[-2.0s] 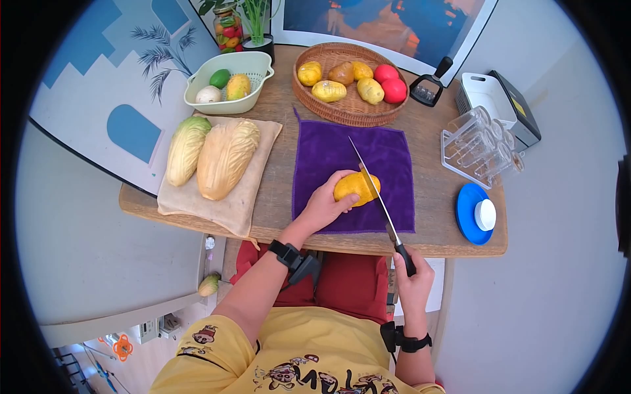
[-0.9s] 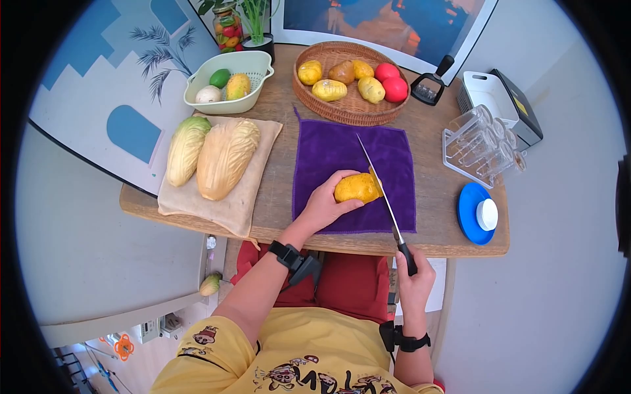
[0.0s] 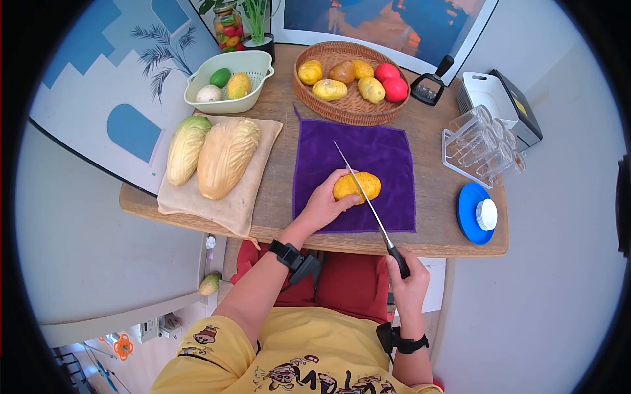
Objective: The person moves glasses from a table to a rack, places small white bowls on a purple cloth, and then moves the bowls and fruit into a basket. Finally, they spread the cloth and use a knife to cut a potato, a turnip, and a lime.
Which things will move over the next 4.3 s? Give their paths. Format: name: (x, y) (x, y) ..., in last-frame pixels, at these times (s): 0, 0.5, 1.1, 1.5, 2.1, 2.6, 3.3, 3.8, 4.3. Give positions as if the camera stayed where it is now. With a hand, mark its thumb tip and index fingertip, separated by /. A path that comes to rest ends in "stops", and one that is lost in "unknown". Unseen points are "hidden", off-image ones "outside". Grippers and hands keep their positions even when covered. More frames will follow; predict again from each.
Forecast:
black-handled kitchen knife: (374, 213) (376, 211) (376, 210) (384, 209) (379, 211) (380, 210) (376, 212) (386, 205) (386, 207)

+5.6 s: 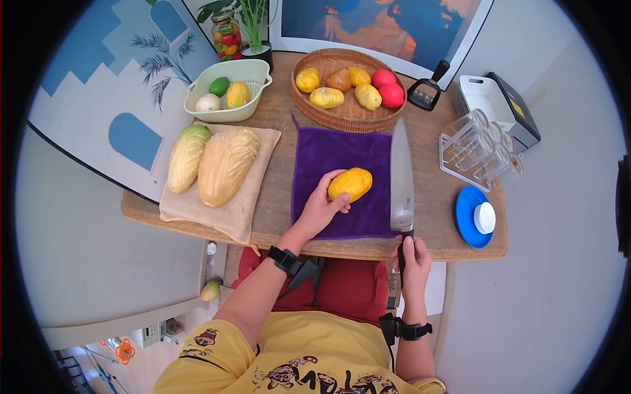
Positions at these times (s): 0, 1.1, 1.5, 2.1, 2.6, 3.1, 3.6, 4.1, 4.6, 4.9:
black-handled kitchen knife: (402, 197) (390, 195) (386, 194) (395, 193) (391, 193) (392, 192) (386, 184) (349, 200) (360, 193) (348, 197)
yellow potato: (350, 185) (350, 187) (351, 185) (334, 190) (333, 188) (333, 190) (335, 191) (333, 189) (333, 193) (335, 195)
left hand: (349, 193)/(345, 173) (357, 201)/(349, 171) (358, 199)/(349, 167) (338, 207)/(335, 172) (337, 206)/(333, 171) (336, 209)/(334, 171) (338, 214)/(338, 172) (336, 209)/(333, 171) (332, 194)/(334, 172) (334, 197)/(334, 178)

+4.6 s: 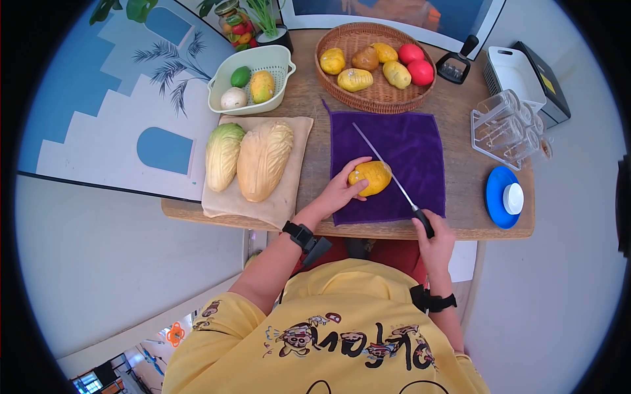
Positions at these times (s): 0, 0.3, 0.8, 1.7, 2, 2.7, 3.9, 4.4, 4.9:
black-handled kitchen knife: (395, 181) (385, 186) (385, 189) (412, 170) (416, 175) (423, 173) (426, 176) stops
yellow potato: (370, 178) (372, 180) (372, 180) (371, 178) (370, 177) (336, 86) (383, 86) stops
yellow-green mango: (262, 87) (262, 87) (262, 87) (262, 87) (262, 87) (262, 87) (262, 87) (265, 85) (312, 88)
left hand: (369, 182)/(369, 158) (371, 185)/(370, 164) (372, 186)/(370, 166) (374, 188)/(369, 164) (373, 188)/(369, 164) (345, 89)/(324, 77) (272, 88)/(248, 72) (276, 91)/(248, 74) (310, 97)/(301, 84)
right hand: (416, 219)/(425, 212) (408, 224)/(417, 215) (408, 227)/(416, 220) (422, 210)/(423, 208) (428, 209)/(423, 210) (430, 209)/(424, 212) stops

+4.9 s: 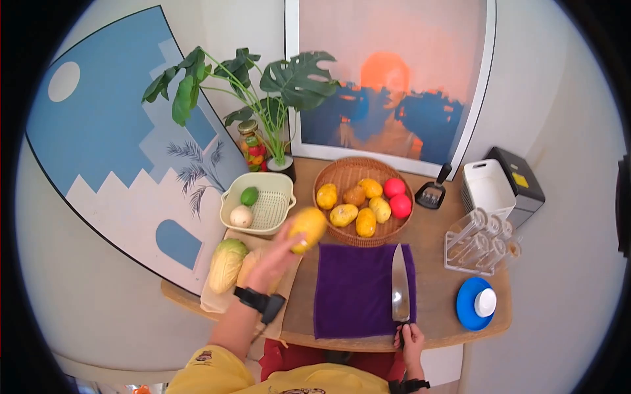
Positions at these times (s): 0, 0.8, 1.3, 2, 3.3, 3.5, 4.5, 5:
black-handled kitchen knife: (400, 297) (398, 294) (392, 295) (371, 302) (365, 306) (354, 311) (363, 307) (378, 302)
yellow-green mango: (307, 230) (355, 299) stops
left hand: (304, 234)/(299, 219) (355, 310)/(350, 285) (356, 314)/(352, 285) (354, 311)/(352, 286) stops
right hand: (404, 324)/(398, 330) (403, 324)/(397, 328) (398, 326)/(397, 328) (385, 332)/(394, 328) (381, 337)/(389, 333) (375, 341)/(383, 337) (381, 336)/(389, 333) (390, 333)/(398, 330)

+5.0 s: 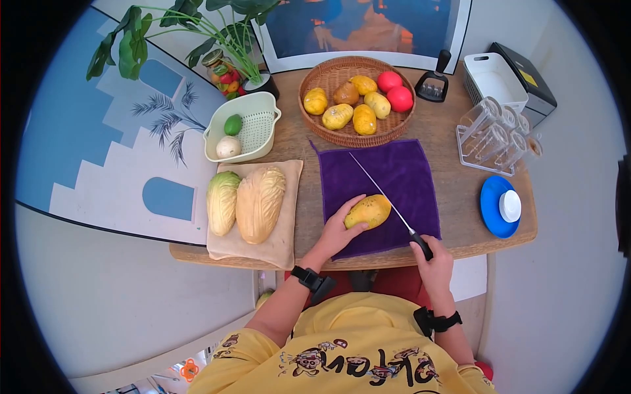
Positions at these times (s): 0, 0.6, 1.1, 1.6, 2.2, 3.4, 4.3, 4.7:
black-handled kitchen knife: (393, 208) (375, 217) (384, 212) (389, 214) (373, 221) (401, 207) (376, 217) (401, 204)
right hand: (412, 244)/(421, 240) (400, 251)/(408, 246) (407, 247)/(415, 244) (407, 251)/(414, 248) (399, 253)/(407, 247) (416, 244)/(423, 241) (401, 252)/(410, 247) (415, 243)/(422, 241)

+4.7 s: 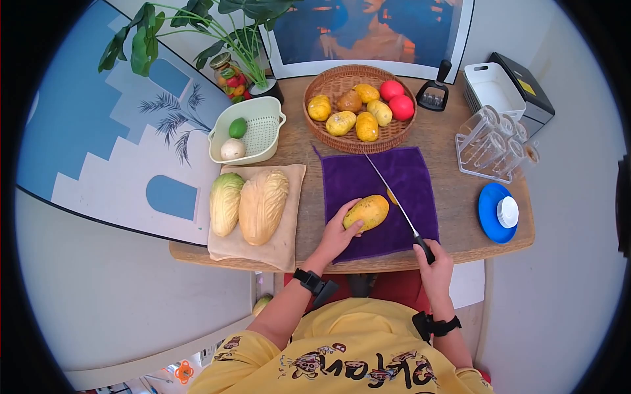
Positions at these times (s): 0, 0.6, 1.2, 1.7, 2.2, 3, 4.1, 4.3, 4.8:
black-handled kitchen knife: (401, 209) (391, 213) (382, 219) (393, 214) (389, 214) (381, 212) (378, 217) (370, 224) (382, 216)
right hand: (414, 247)/(422, 244) (408, 250)/(416, 246) (403, 254)/(412, 250) (412, 251)/(420, 247) (406, 251)/(414, 249) (402, 248)/(410, 244) (400, 253)/(409, 248) (396, 256)/(404, 251) (402, 252)/(411, 249)

